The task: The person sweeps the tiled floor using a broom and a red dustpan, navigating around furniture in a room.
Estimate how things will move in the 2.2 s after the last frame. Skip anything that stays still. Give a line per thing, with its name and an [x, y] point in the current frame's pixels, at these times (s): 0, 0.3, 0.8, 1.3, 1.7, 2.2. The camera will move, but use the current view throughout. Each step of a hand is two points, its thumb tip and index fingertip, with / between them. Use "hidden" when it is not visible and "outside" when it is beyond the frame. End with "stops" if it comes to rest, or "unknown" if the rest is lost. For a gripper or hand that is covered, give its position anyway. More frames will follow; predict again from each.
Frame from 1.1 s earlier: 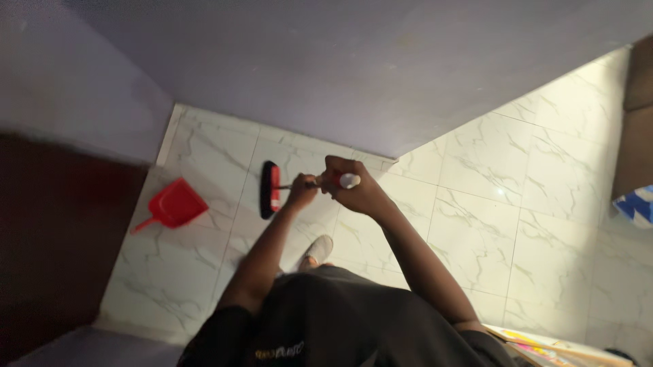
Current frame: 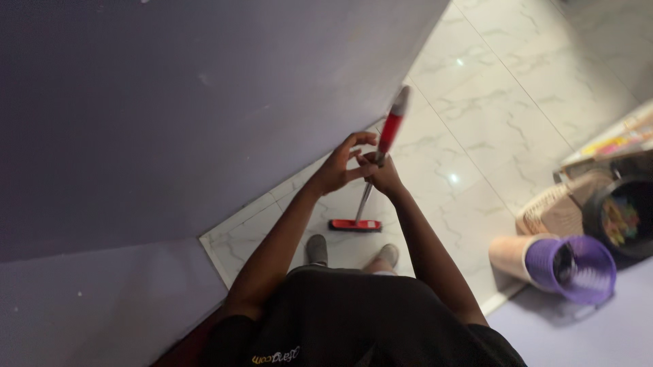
red broom with metal handle: [371, 181] [373, 208] [372, 184] [386, 170] [435, 164] [470, 114]
left hand: [375, 170]/[373, 140] [390, 164]/[388, 170] [403, 167]/[387, 165] [426, 122]/[406, 133] [474, 124]/[448, 139] [547, 73]/[506, 90]
right hand: [359, 160]/[364, 169] [360, 196]/[370, 202] [354, 180]/[357, 167] [371, 157]/[373, 160] [411, 164]/[411, 159] [440, 123]/[438, 109]

